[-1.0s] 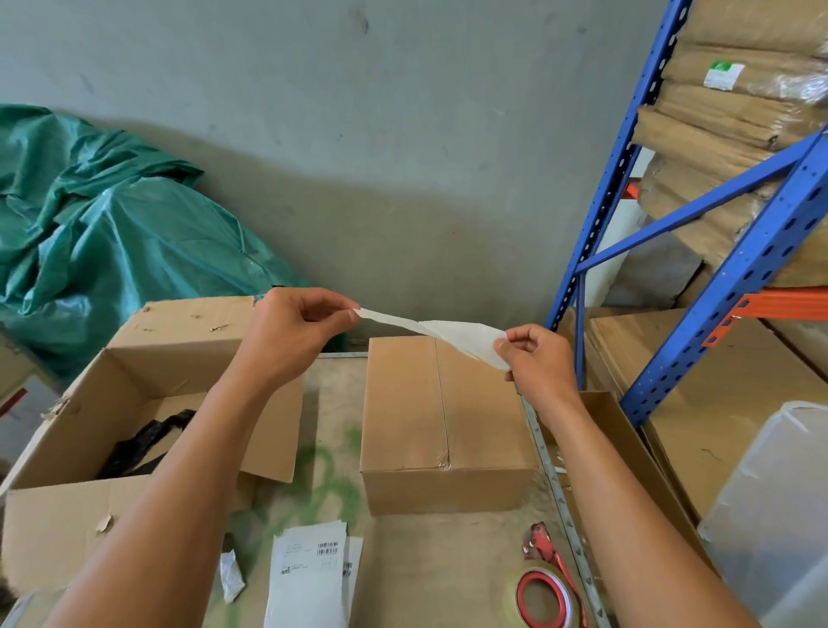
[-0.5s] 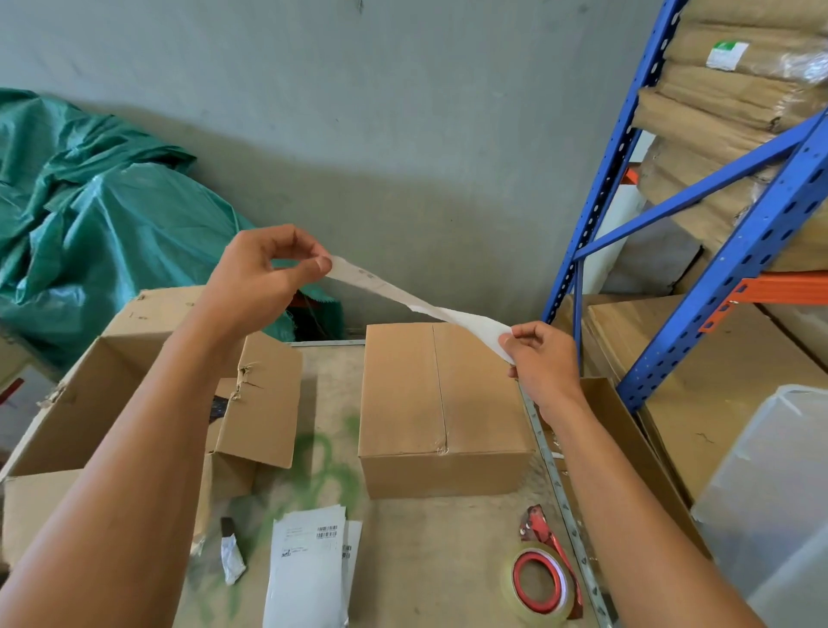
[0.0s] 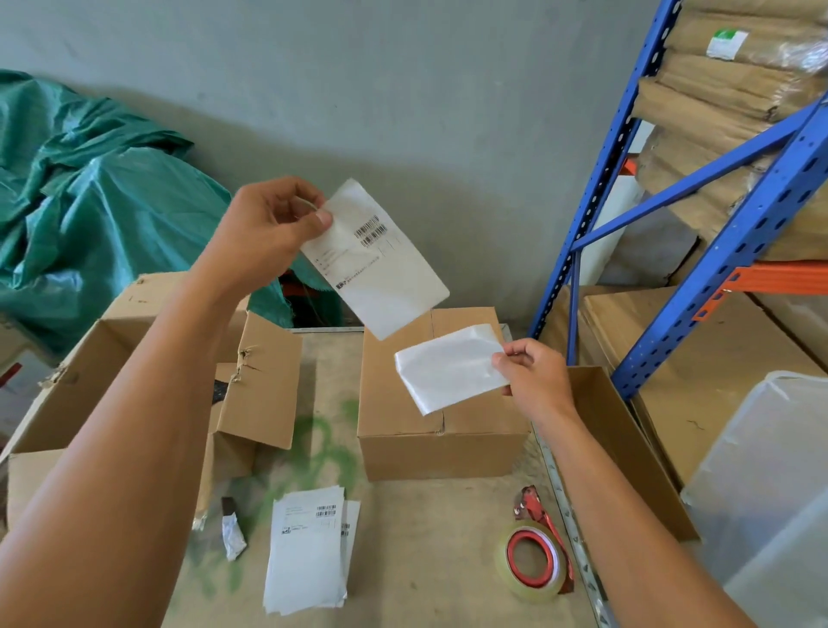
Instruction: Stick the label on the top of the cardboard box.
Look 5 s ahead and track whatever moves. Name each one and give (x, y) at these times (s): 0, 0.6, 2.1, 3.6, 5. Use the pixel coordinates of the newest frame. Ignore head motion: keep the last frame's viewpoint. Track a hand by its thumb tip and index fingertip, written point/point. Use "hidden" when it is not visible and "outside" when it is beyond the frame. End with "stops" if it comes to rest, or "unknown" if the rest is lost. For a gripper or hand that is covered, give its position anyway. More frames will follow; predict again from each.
white shipping label with barcodes: (374, 259) (409, 370) (416, 355) (403, 375) (401, 373)
blank white label backing paper: (450, 368) (426, 550) (433, 574) stops
left hand: (327, 217)/(328, 220) (391, 332)/(394, 328) (403, 323)/(392, 306) (382, 368)/(371, 353) (383, 366)/(364, 346)
right hand: (498, 355)/(497, 352) (449, 507)/(449, 509) (439, 320)/(439, 324) (427, 340)/(429, 340) (423, 339)/(427, 342)

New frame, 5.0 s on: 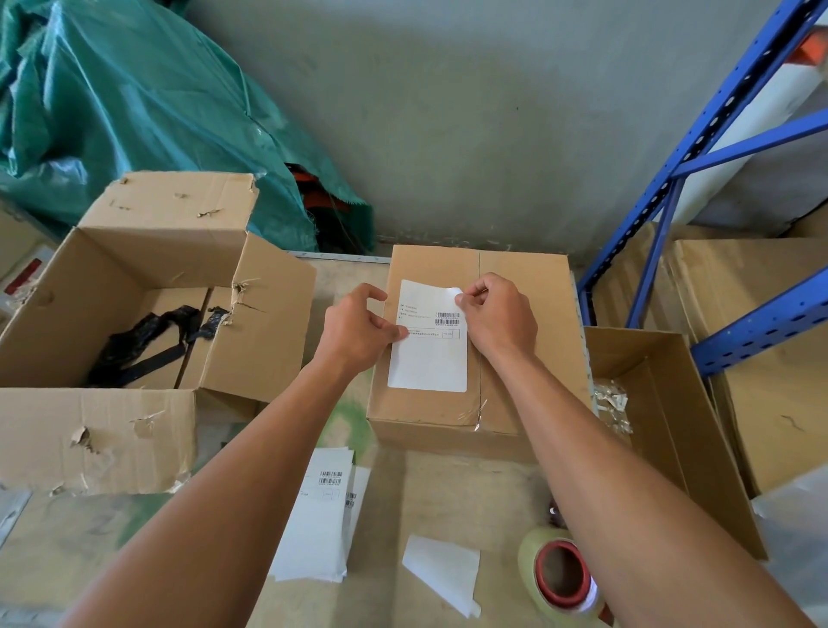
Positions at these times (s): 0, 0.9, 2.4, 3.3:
left hand: (408, 328)/(386, 298) (407, 332)/(381, 300) (421, 384)/(410, 295) (424, 389)/(409, 294)
right hand: (464, 295)/(469, 300) (463, 296)/(469, 304) (430, 376)/(446, 289) (446, 386)/(449, 296)

